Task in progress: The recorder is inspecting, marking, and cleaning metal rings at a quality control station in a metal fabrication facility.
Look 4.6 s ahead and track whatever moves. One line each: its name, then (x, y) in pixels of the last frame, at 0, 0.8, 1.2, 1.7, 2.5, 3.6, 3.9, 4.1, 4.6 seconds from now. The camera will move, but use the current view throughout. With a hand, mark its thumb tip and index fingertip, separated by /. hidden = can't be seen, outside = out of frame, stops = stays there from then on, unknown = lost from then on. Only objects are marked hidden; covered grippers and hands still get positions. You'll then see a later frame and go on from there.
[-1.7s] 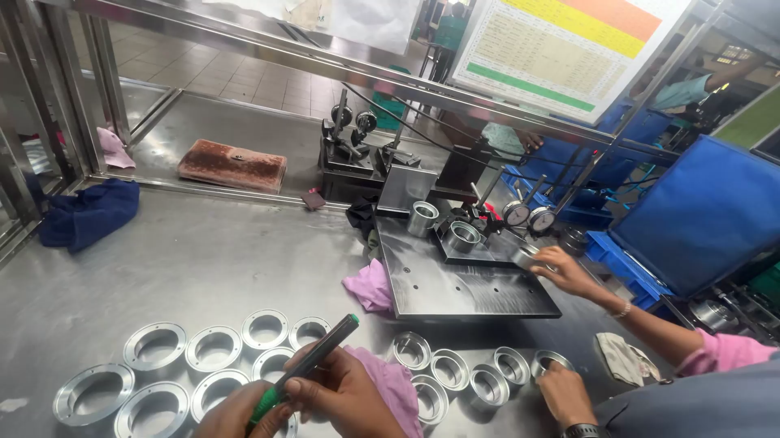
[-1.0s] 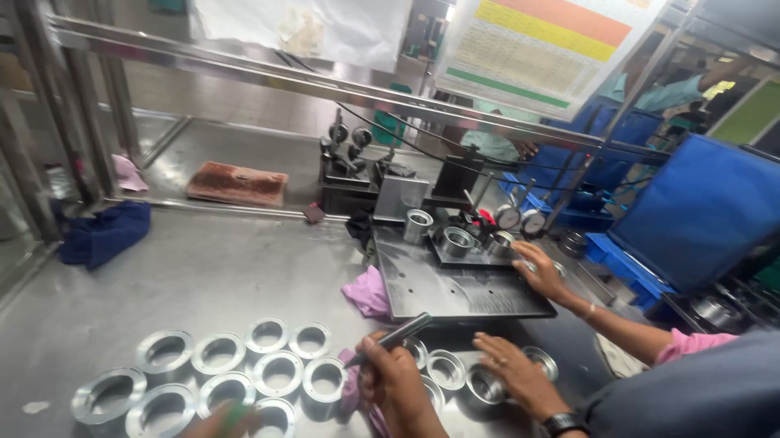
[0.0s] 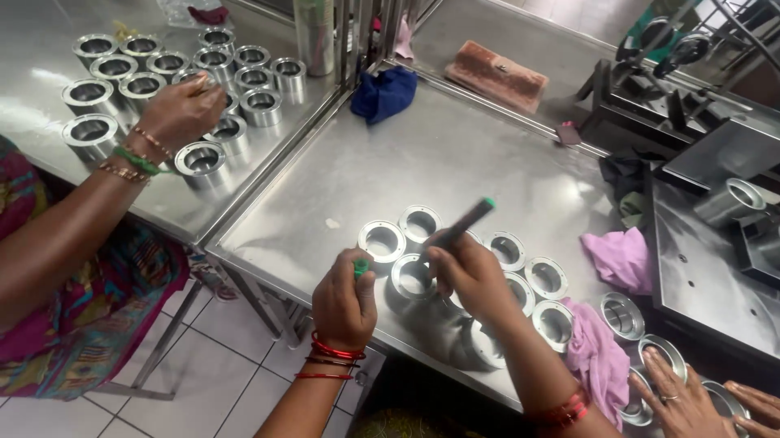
black marker with green end: (458, 227) (462, 216) (468, 243) (450, 267) (456, 214) (488, 256) (523, 260) (572, 252) (556, 255)
green marker cap: (361, 266) (374, 270) (373, 277) (372, 285) (375, 287) (373, 287) stops
left hand: (368, 266)/(366, 260) (381, 263)/(375, 265) (385, 266)/(376, 279) (387, 266)/(376, 281) (389, 270)/(374, 286) (387, 271)/(375, 289) (387, 272)/(375, 288) (387, 274)/(377, 287) (385, 274)/(370, 294)
right hand: (435, 251)/(431, 249) (433, 238)/(433, 233) (446, 272)/(447, 265) (439, 287)/(439, 279) (446, 231)/(451, 227) (476, 274)/(478, 262) (502, 274)/(503, 269) (539, 265)/(539, 261) (534, 269)/(536, 261)

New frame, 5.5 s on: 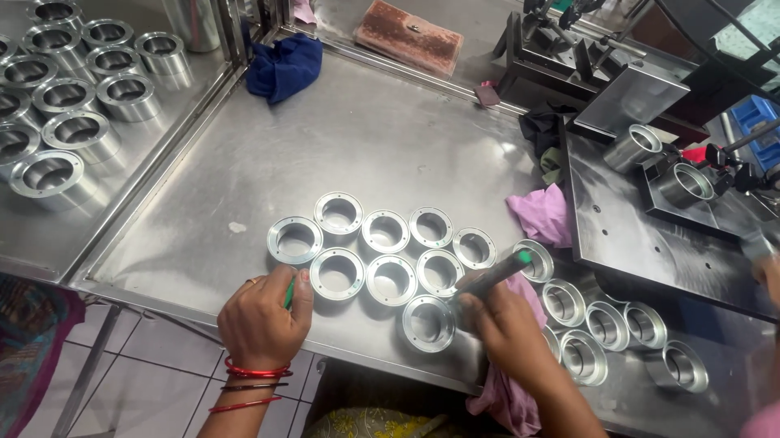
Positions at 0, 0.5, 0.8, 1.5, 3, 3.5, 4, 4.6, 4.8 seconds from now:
black marker with green end: (492, 276) (515, 277) (551, 258) (539, 246) (481, 166) (457, 194) stops
green marker cap: (290, 292) (287, 293) (283, 277) (290, 275) (486, 213) (483, 225) stops
metal ring: (295, 241) (295, 241) (295, 241) (295, 241) (295, 241) (269, 203) hidden hidden hidden
metal ring: (339, 214) (339, 214) (339, 214) (339, 214) (339, 214) (328, 203) (153, 146) (129, 112) (125, 101)
metal ring: (336, 274) (336, 274) (336, 274) (336, 274) hidden (320, 248) (167, 192) (138, 150) (136, 138)
left hand: (304, 271)/(293, 294) (302, 271)/(292, 291) (302, 271)/(286, 271) (307, 273)/(289, 267) (373, 259)/(358, 197) (309, 220)/(313, 219) (153, 183)/(154, 162) (134, 145)/(123, 122) (126, 138)/(116, 114)
right hand: (465, 298)/(461, 285) (483, 294)/(479, 287) (517, 274)/(514, 267) (507, 261)/(508, 254) (477, 186)/(479, 188) (486, 281)/(431, 261) (450, 262)/(422, 259) (436, 264)/(418, 262) (434, 270)/(418, 265)

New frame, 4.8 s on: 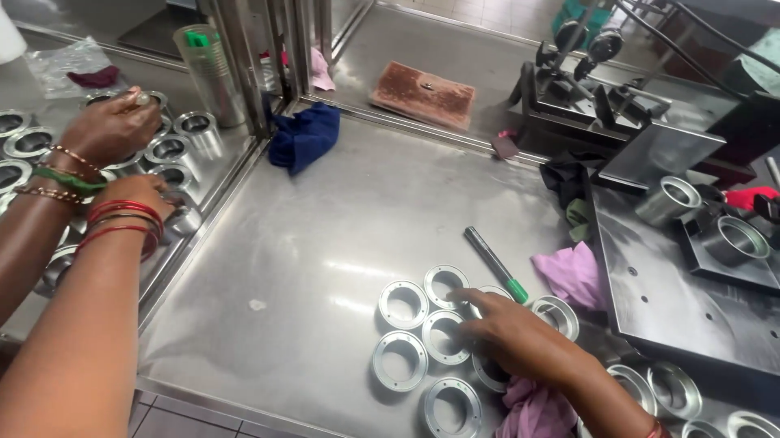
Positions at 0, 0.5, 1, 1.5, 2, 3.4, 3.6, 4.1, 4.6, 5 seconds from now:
pink wiping cloth: (536, 411) (536, 411) (536, 411) (536, 411) hidden outside outside outside (699, 429) (594, 369)
metal ring: (180, 213) (172, 211) (161, 209) (161, 209) (161, 209) hidden hidden hidden hidden hidden
metal ring: (403, 305) (403, 305) (402, 312) (364, 323) (244, 286) hidden hidden hidden hidden (275, 282)
metal ring: (400, 360) (400, 360) (397, 383) (357, 408) (169, 315) hidden hidden hidden hidden (221, 304)
metal ring: (446, 287) (446, 287) (465, 262) (461, 251) (336, 207) hidden hidden hidden (302, 193) (302, 193)
metal ring: (446, 337) (446, 337) (449, 304) (435, 289) (313, 242) hidden hidden hidden hidden (281, 230)
metal ring: (451, 408) (451, 408) (451, 408) (407, 375) (241, 347) hidden hidden hidden hidden (255, 333)
metal ring: (492, 299) (492, 299) (510, 286) (438, 254) (373, 225) hidden hidden hidden (341, 215) (341, 215)
metal ring: (492, 366) (492, 366) (490, 346) (472, 331) (347, 274) hidden hidden hidden (311, 245) (311, 245)
metal ring: (555, 319) (555, 319) (555, 319) (555, 319) (555, 319) (555, 319) (555, 319) (569, 331) (530, 312) (462, 268)
metal ring: hidden hidden hidden hidden hidden hidden hidden (633, 354) (584, 338) (510, 284)
metal ring: hidden hidden hidden hidden hidden (587, 382) (576, 383) (562, 384) (509, 359) (439, 305)
metal ring: hidden hidden hidden hidden hidden hidden hidden (642, 418) (584, 394) (499, 329)
metal ring: hidden hidden hidden hidden hidden hidden hidden (676, 393) (625, 381) (542, 326)
metal ring: hidden hidden hidden hidden hidden outside outside outside (707, 407) (596, 330)
metal ring: hidden hidden hidden hidden hidden hidden hidden outside outside (540, 382)
left hand: (172, 212)/(165, 189) (211, 200)/(180, 181) (390, 357)/(443, 334) (374, 375)/(382, 371) (243, 329)/(246, 295) outside/(668, 368) outside/(677, 384) outside/(657, 398) (604, 434)/(598, 372) (520, 362)/(522, 308)
right hand: (468, 347)/(451, 341) (470, 347)/(453, 340) (481, 320)/(452, 302) (477, 310)/(444, 281) (346, 256)/(320, 240) outside outside/(703, 398) outside/(711, 399) outside/(660, 401) (537, 369)/(568, 337)

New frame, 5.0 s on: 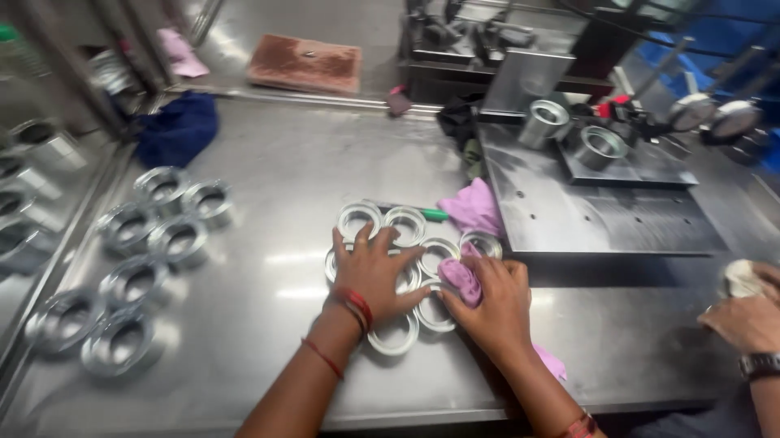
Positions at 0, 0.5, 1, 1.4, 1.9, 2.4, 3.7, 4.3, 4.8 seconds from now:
pink wiping cloth: (461, 279) (463, 285) (463, 365) (480, 380) (541, 427) (470, 410) outside (473, 410) (440, 362)
metal ring: (403, 270) (386, 264) stops
metal ring: (480, 247) (466, 233) stops
metal ring: (436, 305) (427, 292) stops
metal ring: (392, 331) (392, 331) (392, 331) (392, 331) (392, 331) (392, 331) (473, 372) (415, 360) (291, 351)
metal ring: hidden (325, 327) (465, 391) (469, 395) (496, 346) (336, 358) (252, 318) stops
left hand: (425, 295)/(422, 246) (337, 360)/(323, 344) (461, 403)/(461, 367) (468, 407)/(463, 373) (447, 361)/(460, 301) (373, 361)/(339, 296) (472, 419)/(459, 395) (408, 334)/(405, 298) (326, 302)/(330, 266)
right hand: (443, 297)/(464, 261) (485, 313)/(467, 287) (441, 358)/(421, 324) (444, 366)/(436, 322) (514, 378)/(502, 326) (464, 364)/(454, 312) (470, 369)/(447, 341) (456, 384)/(450, 344) (457, 370)/(429, 319)

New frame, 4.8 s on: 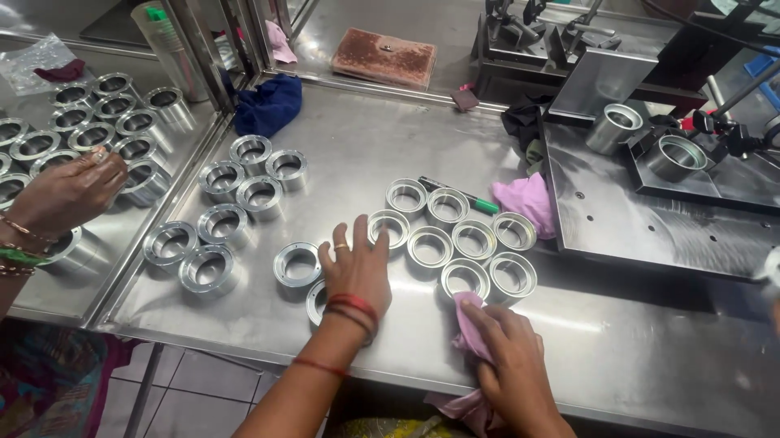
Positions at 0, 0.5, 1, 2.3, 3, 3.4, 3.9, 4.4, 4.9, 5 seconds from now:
pink wiping cloth: (472, 331) (456, 360) (476, 362) (500, 350) (489, 364) (543, 413) (515, 375) (497, 345) (515, 408) (520, 417)
metal ring: (429, 247) (429, 247) (429, 247) (433, 258) (482, 307) (523, 350) (467, 337) (396, 276) stops
metal ring: (464, 281) (464, 281) (464, 281) (464, 281) (464, 281) (464, 281) (464, 281) (455, 289) (523, 372) (525, 375)
left hand: (375, 269)/(384, 237) (468, 372)/(468, 345) (490, 407)/(488, 369) (419, 279)/(426, 270) (506, 402)/(510, 361) (495, 372)/(508, 348) (475, 318)/(469, 285) (441, 319)/(450, 300) (518, 415)/(512, 389) (526, 418)/(521, 388)
right hand: (487, 360)/(468, 304) (458, 365)/(453, 326) (476, 373)/(462, 328) (522, 380)/(505, 336) (501, 381)/(483, 342) (539, 384)/(520, 331) (504, 373)/(504, 343) (531, 372)/(503, 341) (523, 368)/(507, 328) (518, 369)/(506, 325)

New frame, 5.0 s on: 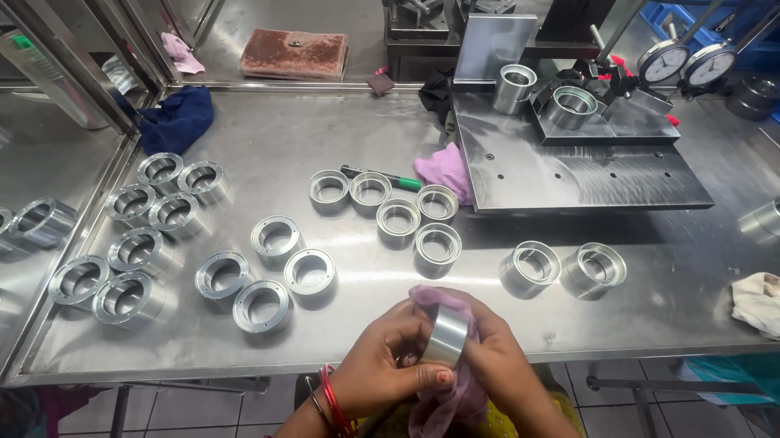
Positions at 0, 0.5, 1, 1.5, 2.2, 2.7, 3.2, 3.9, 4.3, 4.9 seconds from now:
pink wiping cloth: (453, 377) (479, 384) (467, 343) (444, 309) (467, 389) (496, 385) (479, 344) (456, 301) (450, 310) (464, 366)
metal ring: (328, 187) (328, 187) (328, 187) (328, 187) (328, 187) (328, 187) (328, 187) (328, 187) (323, 187) (453, 303)
metal ring: (397, 218) (397, 218) (397, 218) (395, 223) (458, 343) (463, 317) (429, 300) (357, 255) (347, 253) (347, 253)
metal ring: (446, 337) (449, 320) (413, 302) (339, 304) stops
left hand: (452, 376)/(448, 350) (437, 352)/(441, 339) (424, 287)/(431, 263) (382, 259)/(391, 231) (454, 389)/(446, 362) (451, 351)/(451, 329) (394, 277)/(435, 257) (378, 269)/(365, 237) (326, 212)/(322, 196) (444, 353)/(446, 328)
right hand: (446, 334)/(428, 296) (482, 348)/(458, 307) (457, 346)/(457, 317) (461, 344)/(441, 310) (456, 347)/(435, 303) (500, 346)/(471, 320) (469, 355)/(467, 320) (475, 333)/(453, 293) (481, 324)/(447, 308) (449, 312)/(432, 277)

